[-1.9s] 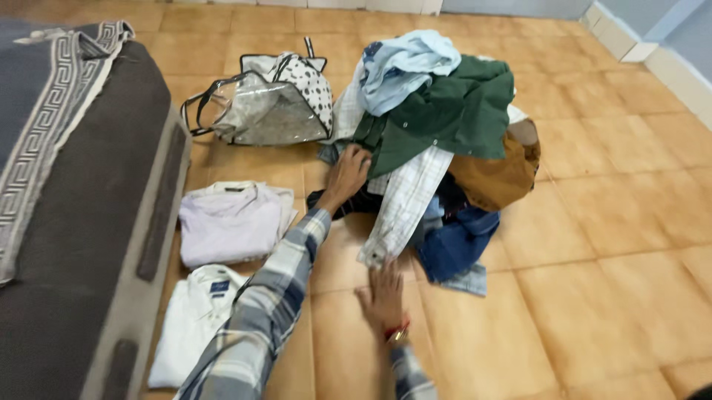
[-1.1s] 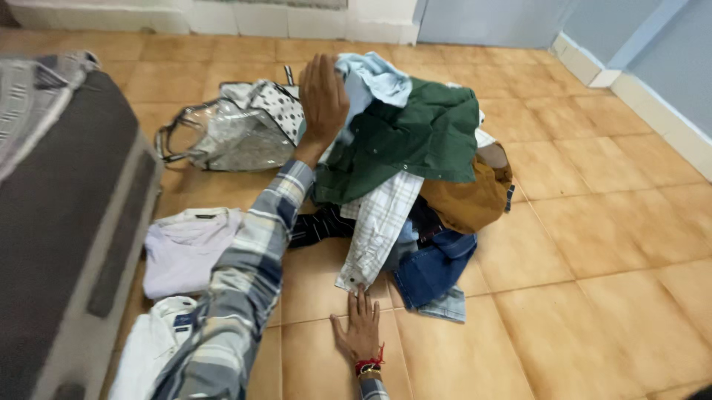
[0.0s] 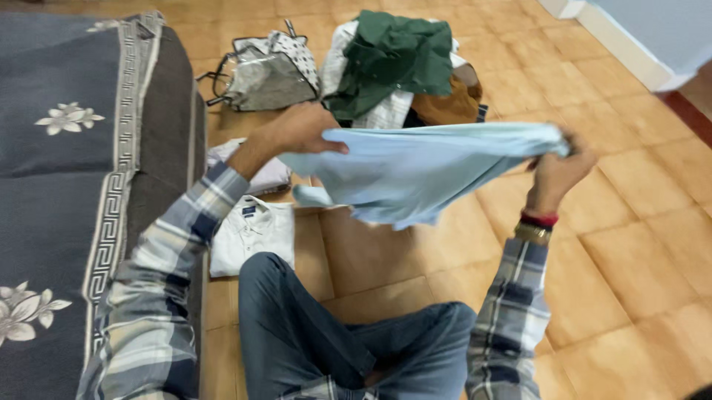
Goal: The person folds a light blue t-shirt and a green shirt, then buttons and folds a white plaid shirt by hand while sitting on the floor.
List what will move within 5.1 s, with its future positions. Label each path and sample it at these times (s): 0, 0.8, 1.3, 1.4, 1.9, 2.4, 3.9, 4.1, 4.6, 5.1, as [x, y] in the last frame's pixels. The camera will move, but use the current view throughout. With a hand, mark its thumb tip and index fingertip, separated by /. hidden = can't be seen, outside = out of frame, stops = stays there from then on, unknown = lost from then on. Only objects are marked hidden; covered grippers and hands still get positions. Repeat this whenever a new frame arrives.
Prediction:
light blue t-shirt: [417, 169] [408, 210] [402, 223] [399, 223] [401, 204] [427, 190] [401, 244] [382, 256] [379, 254] [387, 251]
left hand: [346, 154]/[334, 141] [314, 226]/[311, 231] [337, 269]/[321, 260] [338, 261]/[324, 255] [318, 187]/[315, 184] [332, 153]/[328, 153] [304, 223]/[315, 221] [295, 262]/[304, 256] [287, 267]/[288, 267] [345, 250]/[345, 231]
right hand: [551, 147]/[553, 127] [383, 214]/[386, 205] [429, 255]/[433, 256] [429, 257]/[432, 255] [447, 246]/[447, 248] [518, 209]/[524, 205] [519, 291]/[522, 290] [492, 318]/[495, 310] [461, 322]/[454, 319] [453, 303]/[461, 318]

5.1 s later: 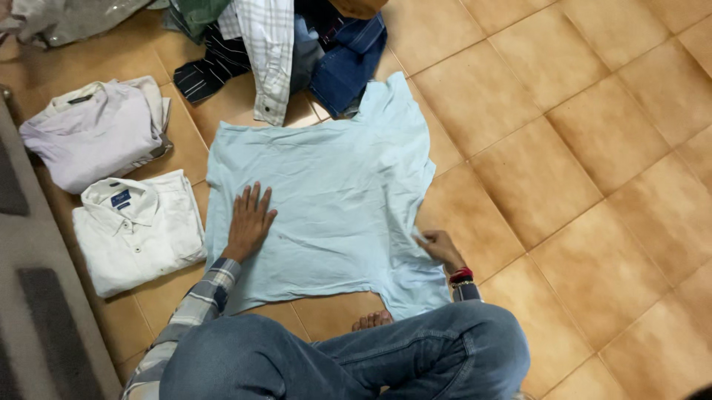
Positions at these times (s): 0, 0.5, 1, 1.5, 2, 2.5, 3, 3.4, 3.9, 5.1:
light blue t-shirt: [325, 206] [320, 207] [325, 207] [319, 185] [323, 186] [323, 185] [321, 177] [319, 178] [321, 182] [313, 213]
left hand: [275, 212]/[268, 189] [255, 294]/[250, 280] [235, 303]/[240, 292] [226, 194]/[222, 200] [216, 222]/[210, 218] [226, 212]/[215, 207] [203, 205]/[200, 202] [208, 204]/[196, 201] [221, 249]/[201, 215] [211, 151]/[217, 141]
right hand: [412, 235]/[422, 248] [419, 299]/[420, 293] [444, 294]/[437, 284] [431, 207]/[441, 198] [439, 234]/[442, 226] [426, 203]/[435, 195] [444, 185]/[447, 182] [434, 176]/[444, 169] [438, 233]/[446, 226] [385, 122]/[376, 104]

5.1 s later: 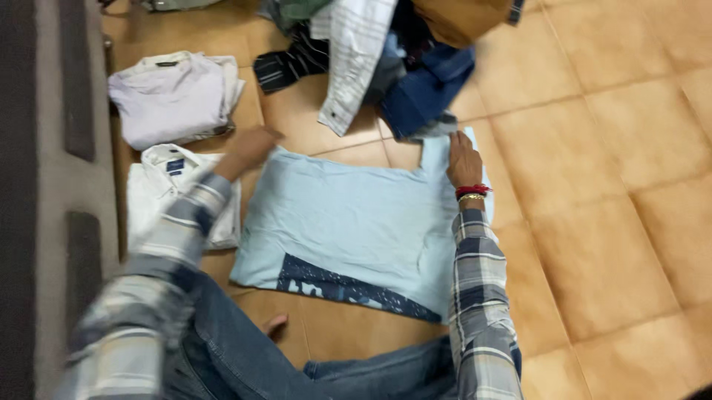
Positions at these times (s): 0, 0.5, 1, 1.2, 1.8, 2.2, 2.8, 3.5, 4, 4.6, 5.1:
light blue t-shirt: [358, 231] [362, 223] [369, 237] [362, 228] [370, 239] [368, 242] [367, 257] [417, 267] [422, 255] [372, 252] [395, 252]
left hand: [275, 145]/[283, 136] [290, 166]/[294, 164] [307, 210]/[314, 202] [299, 205]/[306, 194] [294, 247]/[298, 243] [296, 229]/[291, 216] [272, 224]/[273, 208] [331, 242]/[326, 223] [354, 261]/[334, 241] [322, 243]/[310, 229] [365, 252]/[342, 231]
right hand: [457, 156]/[453, 135] [448, 173]/[452, 164] [448, 154]/[452, 143] [450, 168]/[461, 162] [473, 274]/[464, 259] [462, 275]/[465, 274] [391, 271]/[405, 264] [366, 263]/[371, 251] [402, 251]/[419, 243] [358, 256]/[360, 248] [412, 256]/[430, 256]

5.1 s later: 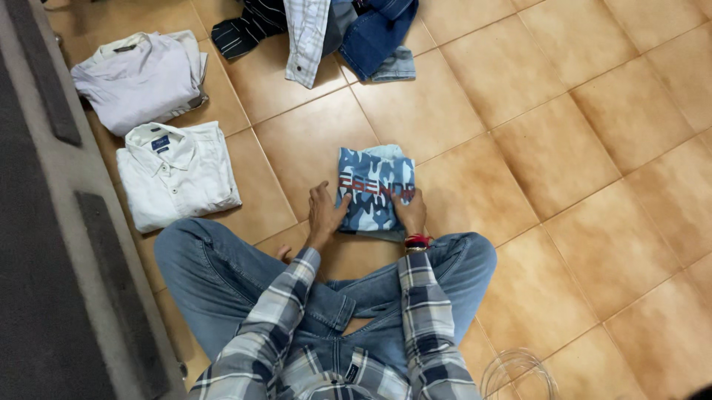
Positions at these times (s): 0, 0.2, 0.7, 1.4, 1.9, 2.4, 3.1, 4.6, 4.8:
light blue t-shirt: [376, 191] [375, 191] [358, 151] [340, 196] [340, 198] [330, 189] [91, 19] [140, 60] [140, 60]
left hand: [349, 196]/[324, 181] [360, 197]/[340, 186] [354, 183]/[362, 167] [312, 181]/[298, 184] [312, 182]/[300, 171] [307, 180]/[300, 171] [56, 32]/[14, 27] [278, 95]/[271, 86] [304, 64]/[301, 54]
right hand: [392, 192]/[408, 191] [393, 201]/[420, 187] [422, 169]/[390, 161] [376, 189]/[379, 181] [376, 192]/[381, 188] [350, 192]/[353, 183] [142, 24]/[146, 6] [331, 122]/[333, 108] [349, 148]/[353, 119]

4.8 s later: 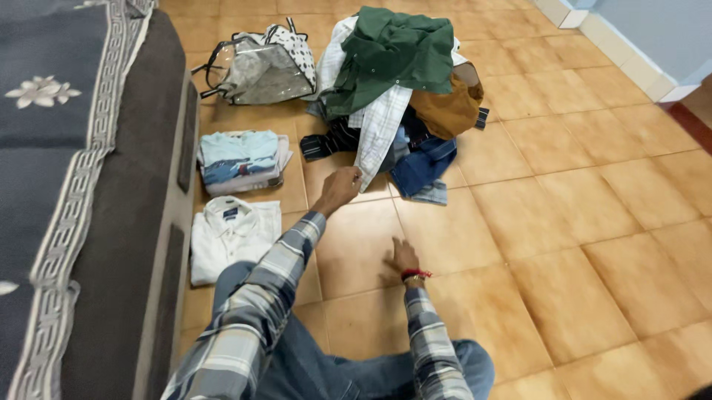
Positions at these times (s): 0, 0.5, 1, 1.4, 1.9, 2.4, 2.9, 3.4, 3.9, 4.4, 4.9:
green button-up shirt: [392, 56] [399, 73] [410, 71] [381, 133] [358, 203] [362, 182] [353, 229] [370, 227] [396, 224] [373, 226] [364, 241]
left hand: [360, 180]/[359, 173] [381, 137]/[375, 123] [377, 195]/[385, 193] [374, 371]/[384, 364] [337, 245]/[326, 233] [387, 211]/[392, 198] [345, 287]/[339, 267] [341, 230]/[342, 233] [329, 142]/[321, 141] [293, 213]/[293, 203] [328, 247]/[328, 237]
right hand: [379, 253]/[388, 229] [380, 254]/[394, 244] [395, 231]/[400, 230] [408, 233]/[390, 234] [402, 229]/[401, 223] [422, 227]/[418, 220] [406, 299]/[403, 290] [448, 298]/[442, 308] [504, 225]/[502, 235] [463, 274]/[460, 279] [417, 292]/[420, 287]

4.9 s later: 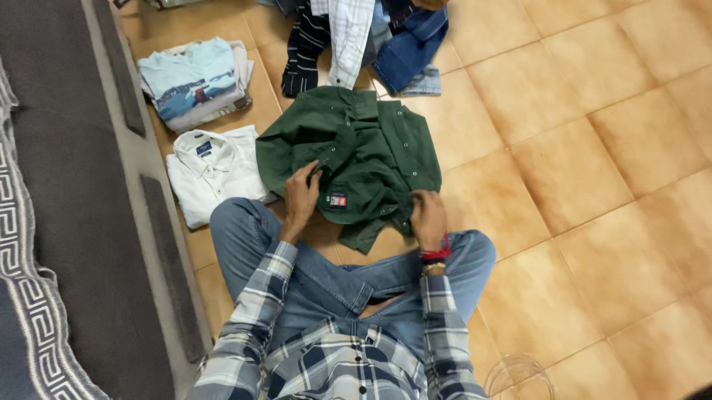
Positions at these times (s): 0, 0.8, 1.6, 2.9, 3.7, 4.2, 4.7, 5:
green button-up shirt: [354, 158] [344, 154] [341, 155] [341, 156] [339, 160] [341, 161] [347, 170] [351, 168]
left hand: [317, 171]/[315, 161] [338, 188]/[334, 182] [356, 224]/[353, 209] [357, 220]/[357, 209] [361, 228]/[356, 213] [357, 229]/[356, 223] [371, 257]/[367, 254] [365, 244]/[358, 244]
right hand: [415, 199]/[417, 194] [375, 211]/[375, 200] [368, 210]/[362, 212] [371, 218]/[369, 217] [371, 215]/[368, 225] [380, 220]/[377, 228] [394, 230]/[395, 236] [397, 242]/[394, 234]

